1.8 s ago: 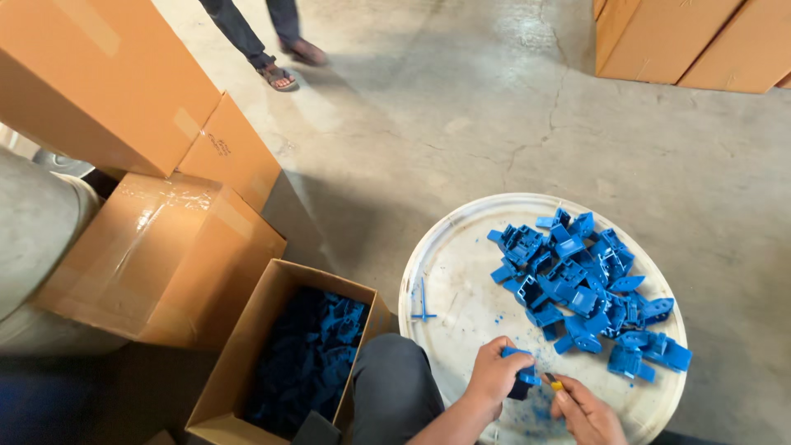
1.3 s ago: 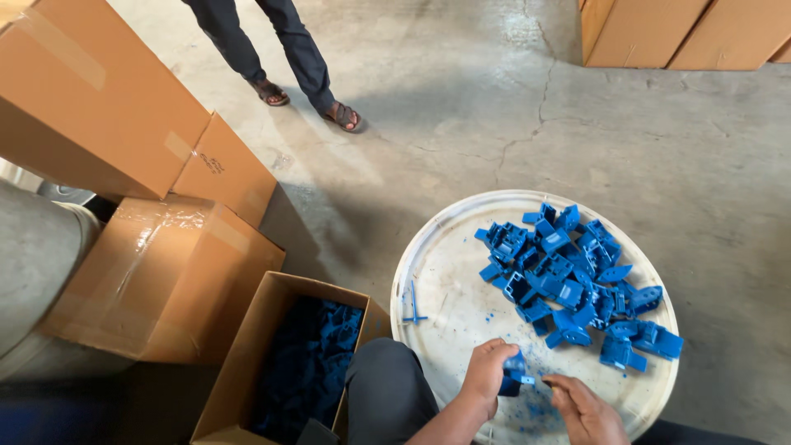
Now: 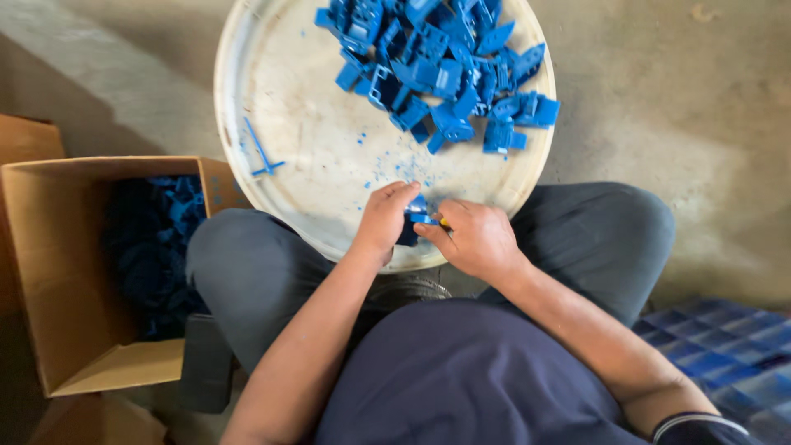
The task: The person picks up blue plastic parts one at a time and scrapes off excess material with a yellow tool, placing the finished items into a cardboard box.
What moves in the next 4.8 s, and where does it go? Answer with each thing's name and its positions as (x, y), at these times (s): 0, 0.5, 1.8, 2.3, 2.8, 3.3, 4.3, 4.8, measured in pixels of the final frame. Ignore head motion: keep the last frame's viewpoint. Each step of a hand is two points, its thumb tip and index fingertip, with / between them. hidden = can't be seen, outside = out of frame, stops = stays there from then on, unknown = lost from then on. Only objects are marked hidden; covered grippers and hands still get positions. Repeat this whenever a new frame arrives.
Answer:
yellow utility knife: (442, 222) hidden (439, 244) (458, 249) (444, 253) (441, 263) (500, 258) (489, 233)
blue plastic part: (415, 219) hidden (426, 256) (411, 250) (420, 249) (441, 257) (508, 306) (508, 306)
left hand: (413, 187)/(414, 203) (338, 157)/(344, 161) (369, 208)/(373, 205) (385, 221)/(406, 224) (406, 232)/(415, 234) (365, 220)/(391, 223) unknown
right hand: (418, 230)/(449, 228) (351, 144)/(374, 132) (422, 257)/(434, 257) (421, 271)/(447, 245) (413, 269)/(447, 261) (418, 281)/(438, 265) (479, 275)/(474, 257) (469, 239)/(462, 238)

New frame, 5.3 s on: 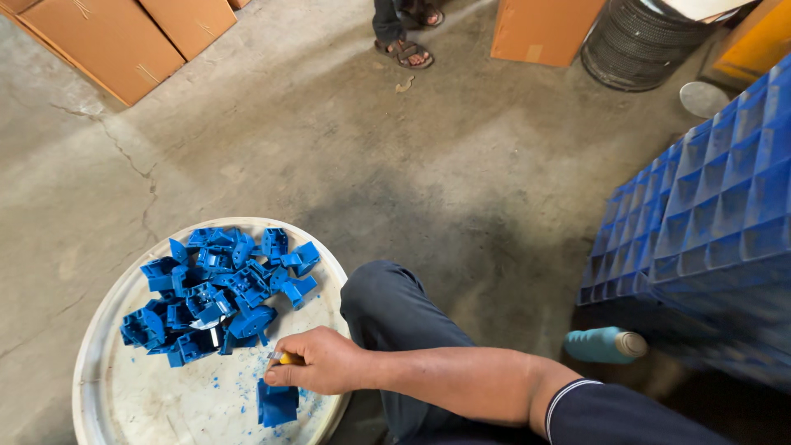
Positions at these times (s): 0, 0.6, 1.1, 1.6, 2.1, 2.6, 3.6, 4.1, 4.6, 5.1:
yellow utility knife: (284, 357) (258, 394) (247, 375) (252, 374) (252, 379) (287, 361) (270, 313) (287, 282) (317, 256) (298, 315)
blue plastic part: (277, 403) outside (179, 443) (205, 428) (208, 429) (201, 431) outside hidden hidden hidden
blue plastic part: (295, 289) (295, 289) (295, 289) (295, 289) (295, 289) (295, 289) (286, 296) (282, 300) (316, 275) (281, 347)
left hand: (216, 424)/(218, 414) outside/(168, 411) (173, 414)/(189, 406) (197, 399)/(211, 395) (202, 399)/(212, 397) (195, 398)/(207, 397) outside (193, 431)/(189, 429) (272, 388)/(260, 381) (271, 361)/(268, 343)
right hand: (271, 383)/(276, 374) (229, 415)/(220, 410) (236, 424)/(236, 377) (241, 423)/(252, 374) (243, 421)/(260, 376) (253, 420)/(271, 387) (257, 325)/(257, 318) (280, 297)/(280, 280) (314, 275)/(324, 255) (296, 337)/(290, 318)

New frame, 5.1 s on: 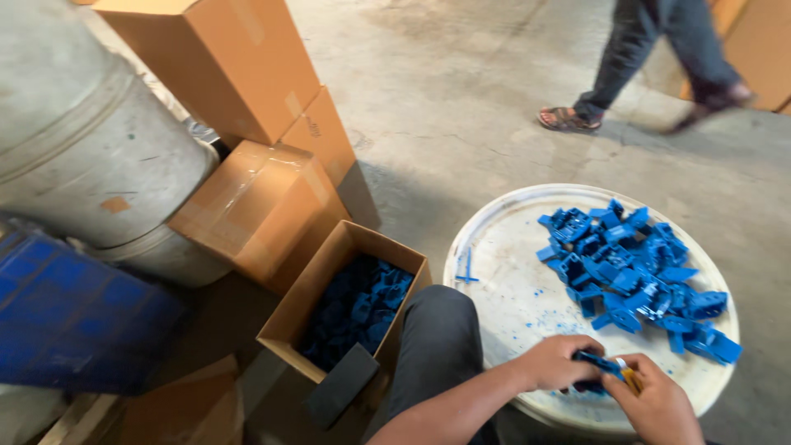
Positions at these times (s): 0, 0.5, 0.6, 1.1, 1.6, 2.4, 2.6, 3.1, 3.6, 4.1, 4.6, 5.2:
yellow utility knife: (629, 376) (641, 399) (644, 400) (646, 399) (641, 382) (593, 381) (589, 385) (590, 385) (584, 387) (579, 389) (585, 391) (585, 400)
blue plastic part: (596, 370) (613, 389) (617, 387) (563, 350) (571, 354) (571, 380) stops
left hand: (601, 374)/(604, 359) (603, 390)/(611, 377) (606, 393)/(614, 380) (549, 352)/(548, 342) (557, 355)/(563, 341) (579, 345)/(579, 350) stops
right hand: (606, 381)/(616, 365) (620, 396)/(635, 398) (624, 396)/(637, 400) (619, 394)/(633, 399) (622, 377)/(620, 367) (552, 403)/(587, 378) (550, 402)/(586, 386) (552, 402)/(588, 385) (551, 403)/(587, 392) (551, 401)/(586, 399) (550, 401)/(587, 389) (550, 400)/(592, 409)

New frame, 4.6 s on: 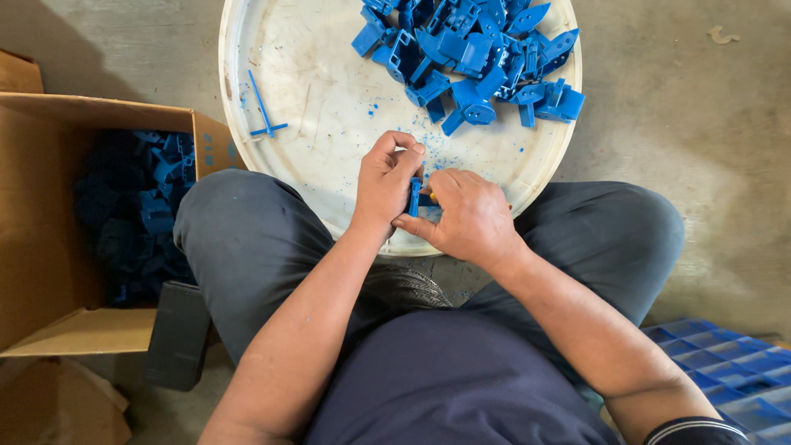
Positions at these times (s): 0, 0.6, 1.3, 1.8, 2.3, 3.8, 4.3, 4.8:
yellow utility knife: (431, 195) (433, 205) (433, 210) (451, 201) (487, 176) (460, 179) (459, 182) (458, 187)
blue plastic part: (415, 197) (415, 194) (417, 194) (436, 194) (451, 188) (435, 187) stops
left hand: (421, 149)/(418, 151) (420, 144)/(417, 147) (423, 145)/(419, 148) (434, 151)/(424, 146) (449, 148)/(452, 172) (425, 148)/(437, 163) (430, 145)/(441, 163) (433, 146)/(442, 166)
right hand: (397, 225)/(433, 192) (398, 223)/(441, 210) (399, 221)/(442, 215) (418, 216)/(452, 212) (465, 177)/(473, 174) (419, 225)/(463, 184) stops

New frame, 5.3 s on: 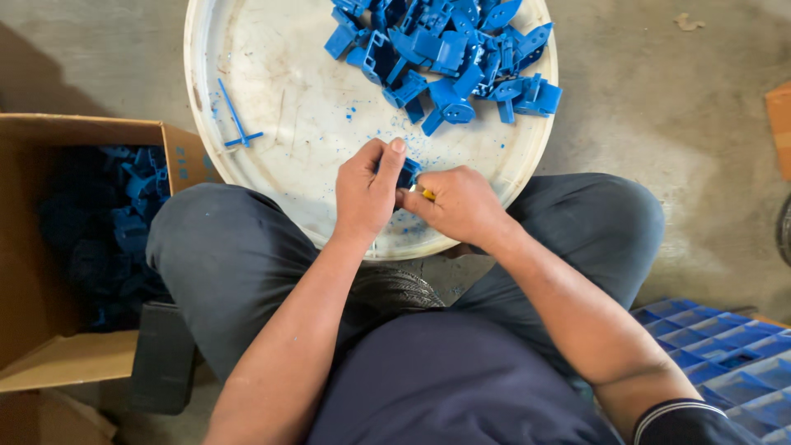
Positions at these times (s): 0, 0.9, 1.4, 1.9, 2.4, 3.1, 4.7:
yellow utility knife: (425, 193) (424, 185) (429, 186) (402, 192) (402, 191) (397, 195) (423, 151)
blue plastic part: (407, 177) (402, 162) (388, 181) (389, 182) (391, 181) (392, 181) (383, 169)
left hand: (397, 147)/(395, 175) (395, 172)/(393, 170) (380, 144)/(382, 161) (375, 136)/(376, 172) (379, 135)/(377, 172) (380, 134)/(380, 170) (387, 147)/(387, 151)
right hand: (398, 201)/(433, 207) (397, 190)/(432, 199) (411, 192)/(419, 192) (404, 189)/(404, 189) (404, 191)/(406, 190) (404, 190)/(406, 190) (428, 167)/(423, 152)

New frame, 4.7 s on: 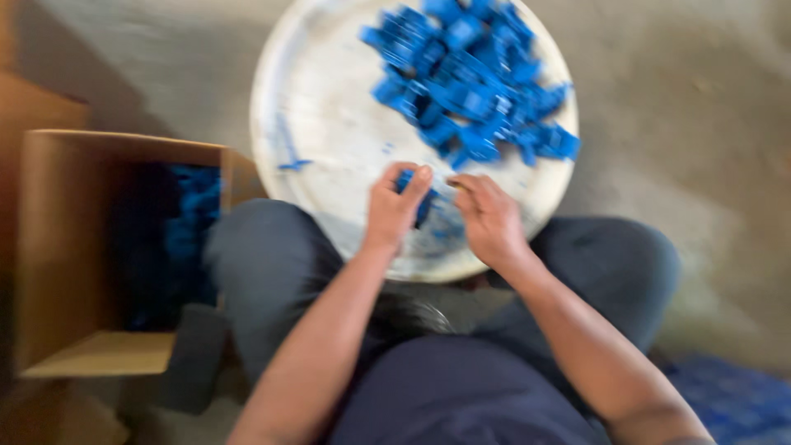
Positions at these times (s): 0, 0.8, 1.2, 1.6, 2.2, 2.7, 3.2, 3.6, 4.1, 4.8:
yellow utility knife: (456, 184) (451, 209) (448, 210) (447, 213) (442, 220) (440, 227) (442, 225) (442, 224) (460, 210) (460, 211)
blue plastic part: (417, 198) (429, 210) (428, 209) (426, 210) (427, 207) (426, 205) (427, 204) (427, 204) (426, 195) (431, 192)
left hand: (423, 178)/(422, 182) (430, 176)/(430, 195) (430, 174)/(429, 194) (429, 173)/(427, 193) (428, 171)/(426, 192) (422, 167)/(423, 190) (423, 167)/(423, 190) (423, 166)/(423, 191) (400, 164)/(410, 174) (403, 164)/(413, 173)
right hand: (460, 199)/(457, 185) (419, 246)/(451, 211) (417, 252)/(451, 214) (418, 247)/(450, 214) (417, 240)/(444, 220) (417, 239)/(444, 225) (417, 239)/(444, 226) (415, 238)/(449, 227) (429, 219)/(463, 225) (432, 215)/(463, 223)

